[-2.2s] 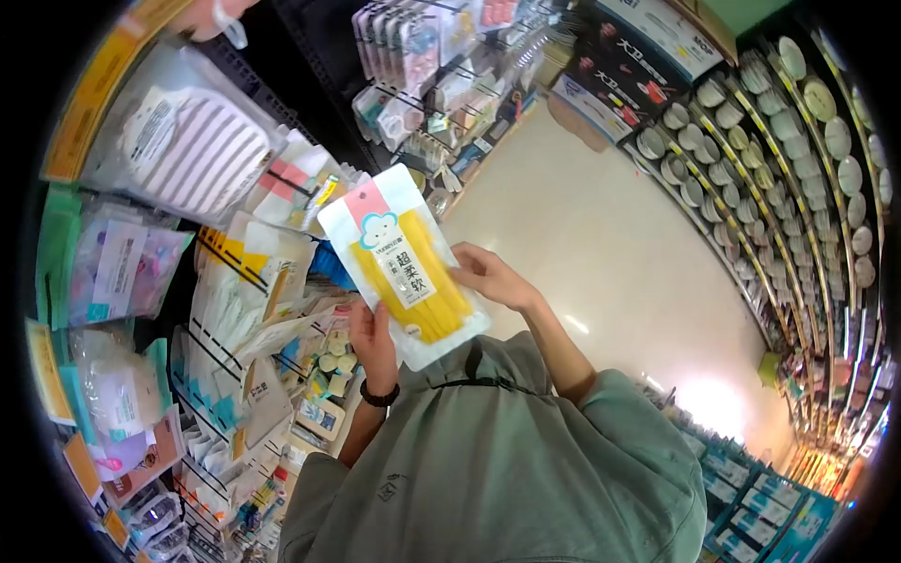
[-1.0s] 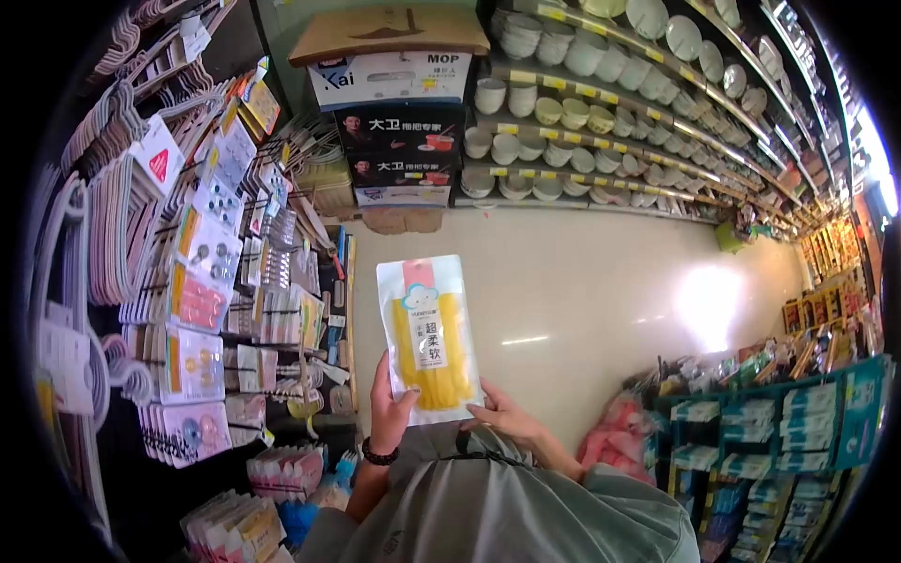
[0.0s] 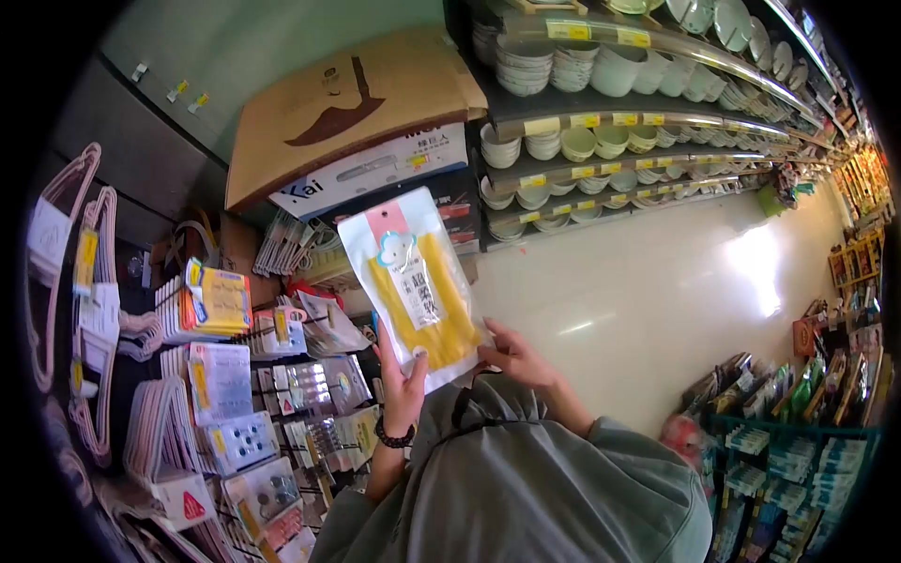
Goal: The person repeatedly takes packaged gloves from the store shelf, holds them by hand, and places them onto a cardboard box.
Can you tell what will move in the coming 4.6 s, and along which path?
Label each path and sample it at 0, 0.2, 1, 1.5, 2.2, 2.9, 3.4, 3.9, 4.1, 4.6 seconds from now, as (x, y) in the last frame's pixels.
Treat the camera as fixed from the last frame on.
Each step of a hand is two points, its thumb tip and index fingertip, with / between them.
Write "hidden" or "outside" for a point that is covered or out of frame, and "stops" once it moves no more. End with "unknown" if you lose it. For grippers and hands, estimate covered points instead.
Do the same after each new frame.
packet of bright yellow gloves: (414, 289) (400, 210) (423, 78) stops
left hand: (421, 355)/(385, 319) (402, 266)/(366, 230) (422, 123)/(423, 97) (460, 113)/(468, 103) (536, 389)/(561, 396) (538, 562)/outside outside outside outside outside
right hand: (481, 351)/(471, 324) (464, 266)/(456, 239) (442, 101)/(467, 86) (474, 98)/(474, 101) (578, 408)/(579, 391) outside outside outside outside outside

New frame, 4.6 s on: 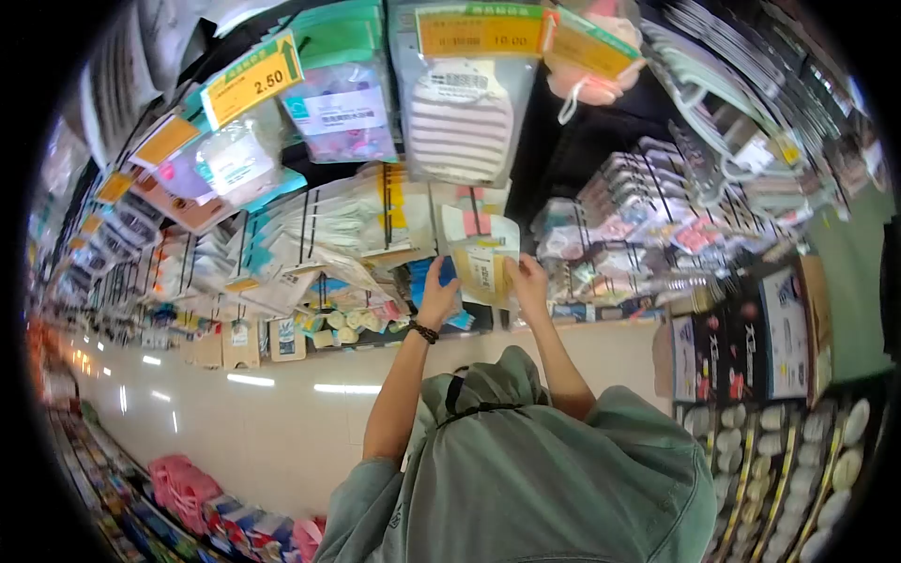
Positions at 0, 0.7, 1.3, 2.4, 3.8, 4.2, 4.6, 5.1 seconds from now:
packet of pale yellow latex gloves: (481, 260) (484, 376) (561, 428) (708, 459) (819, 337) stops
left hand: (458, 277)/(442, 253) (459, 372)/(462, 364) (545, 448)/(552, 417) (705, 469)/(715, 444) (818, 342)/(824, 334) (818, 336)/(825, 339) (823, 335)/(828, 339) (823, 347)/(827, 347)
right hand: (509, 258)/(505, 258) (501, 399)/(513, 382) (567, 470)/(569, 456) (705, 495)/(708, 485) (821, 356)/(821, 354) (825, 351)/(832, 352) (826, 361)/(831, 363) (823, 364)/(829, 366)

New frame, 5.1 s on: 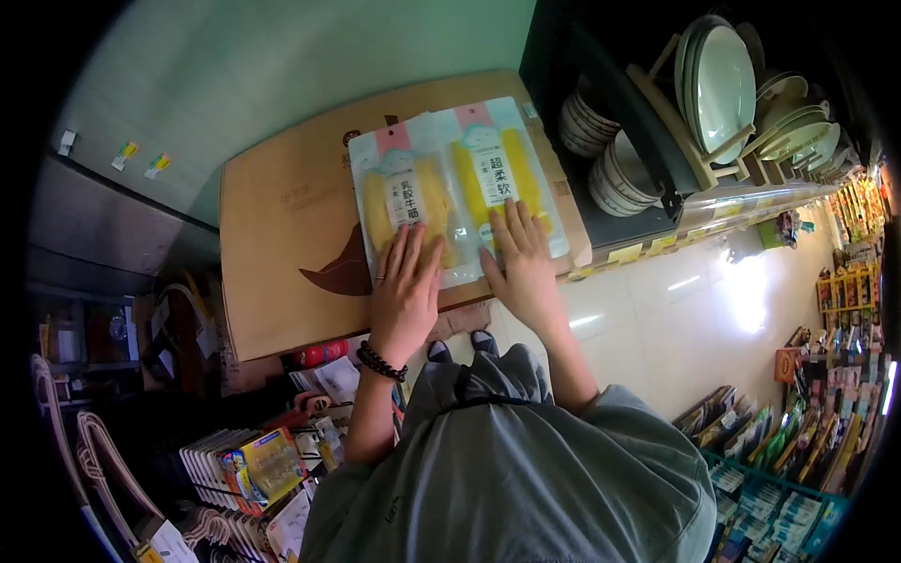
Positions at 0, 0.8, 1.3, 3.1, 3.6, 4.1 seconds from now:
left hand: (436, 271)/(438, 238) (445, 253)/(435, 213) (441, 256)/(431, 218) unknown

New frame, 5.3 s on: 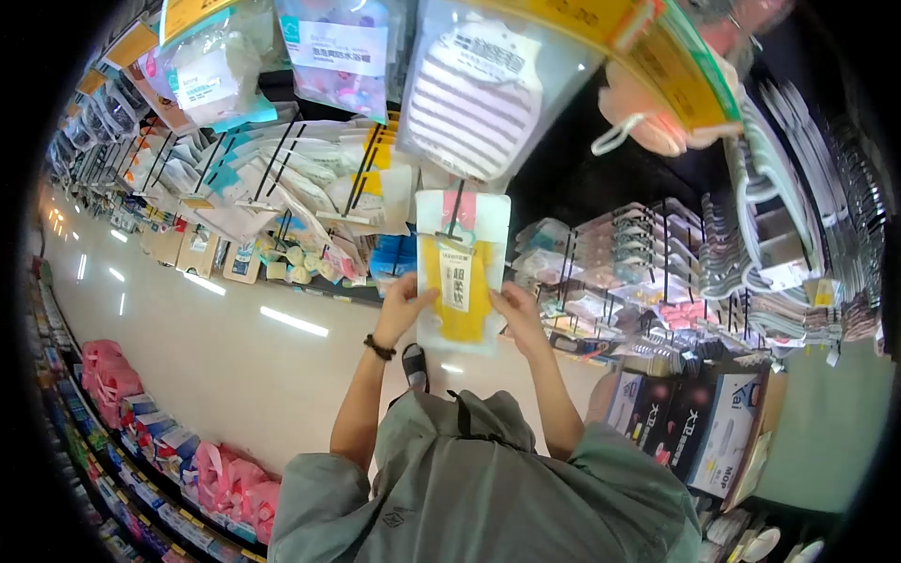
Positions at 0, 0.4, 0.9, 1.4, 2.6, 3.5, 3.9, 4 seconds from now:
packet of bright yellow gloves: (459, 272) (482, 395) (559, 473) (650, 496) (753, 492) (750, 483) stops
left hand: (436, 296)/(434, 277) (456, 409)/(460, 400) (551, 494)/(556, 461) (629, 507)/(648, 496) (753, 488)/(758, 489) (726, 494)/(730, 490) (682, 485)/(680, 477) (670, 489)/(668, 481)
right hand: (490, 294)/(490, 299) (513, 435)/(506, 404) (567, 507)/(569, 486) (647, 521)/(651, 510) (744, 508)/(748, 511) (740, 491)/(745, 487) (710, 482)/(713, 475) (701, 484)/(702, 477)

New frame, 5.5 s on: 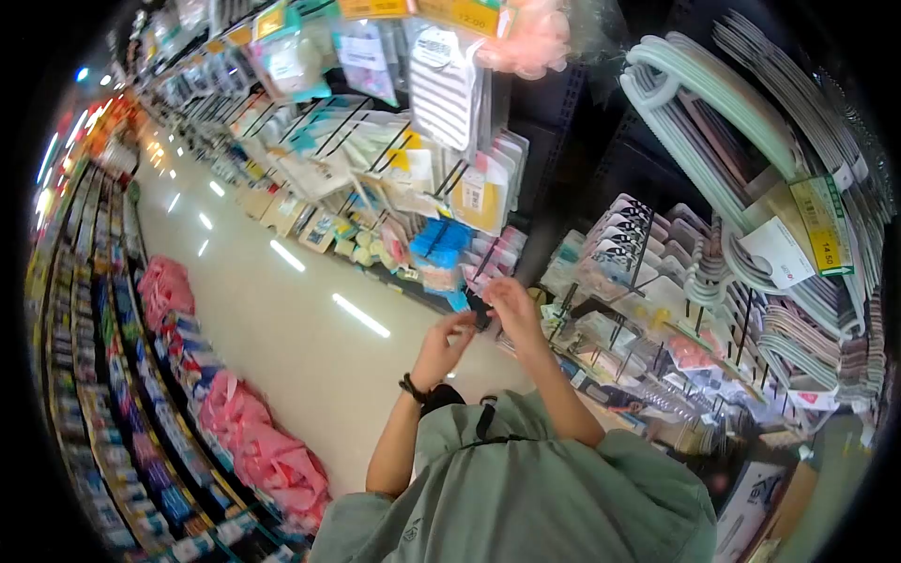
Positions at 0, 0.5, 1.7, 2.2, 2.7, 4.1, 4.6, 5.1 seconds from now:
packet of bright yellow gloves: (479, 193) (465, 183) (480, 338) (623, 503) (666, 553) outside stops
left hand: (473, 332)/(474, 315) (456, 212)/(445, 182) (441, 351)/(449, 340) (586, 478)/(600, 472) (663, 531)/(666, 529) outside outside (755, 562)/(762, 560)
right hand: (491, 294)/(489, 284) (488, 197)/(512, 188) (500, 376)/(503, 362) (598, 521)/(607, 508) (633, 562)/(638, 561) outside outside outside

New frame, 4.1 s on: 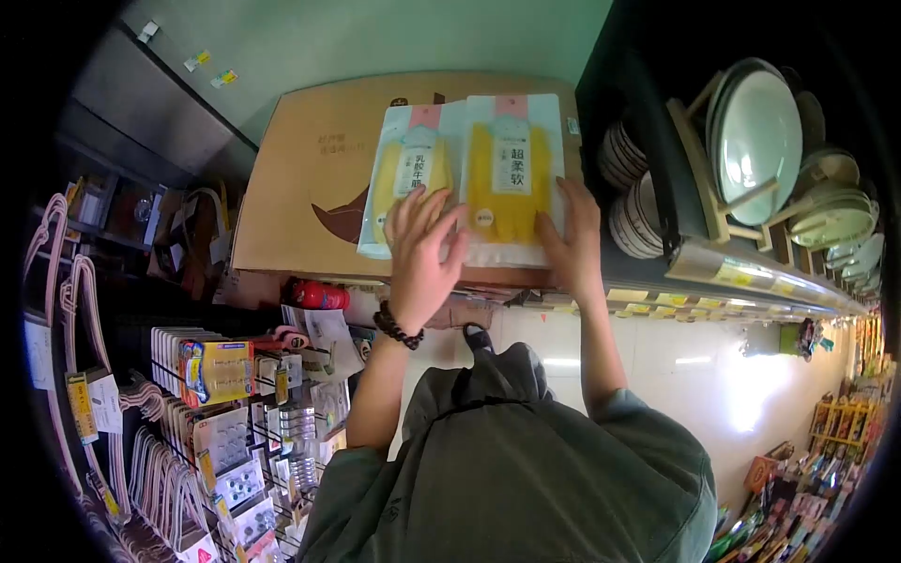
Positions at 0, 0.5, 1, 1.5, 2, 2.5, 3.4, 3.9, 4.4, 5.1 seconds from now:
packet of pale yellow latex gloves: (410, 176) (392, 180) (381, 187) (371, 192) (371, 192) (371, 192) hidden hidden hidden hidden
left hand: (463, 232)/(462, 203) (420, 226)/(416, 195) (406, 233)/(399, 204) (374, 298)/(362, 278) (369, 505)/(363, 498) outside outside outside outside outside
right hand: (546, 221)/(560, 184) (527, 212)/(528, 173) (520, 218)/(514, 182) (527, 236)/(530, 202) (396, 517)/(379, 511) outside outside outside outside outside

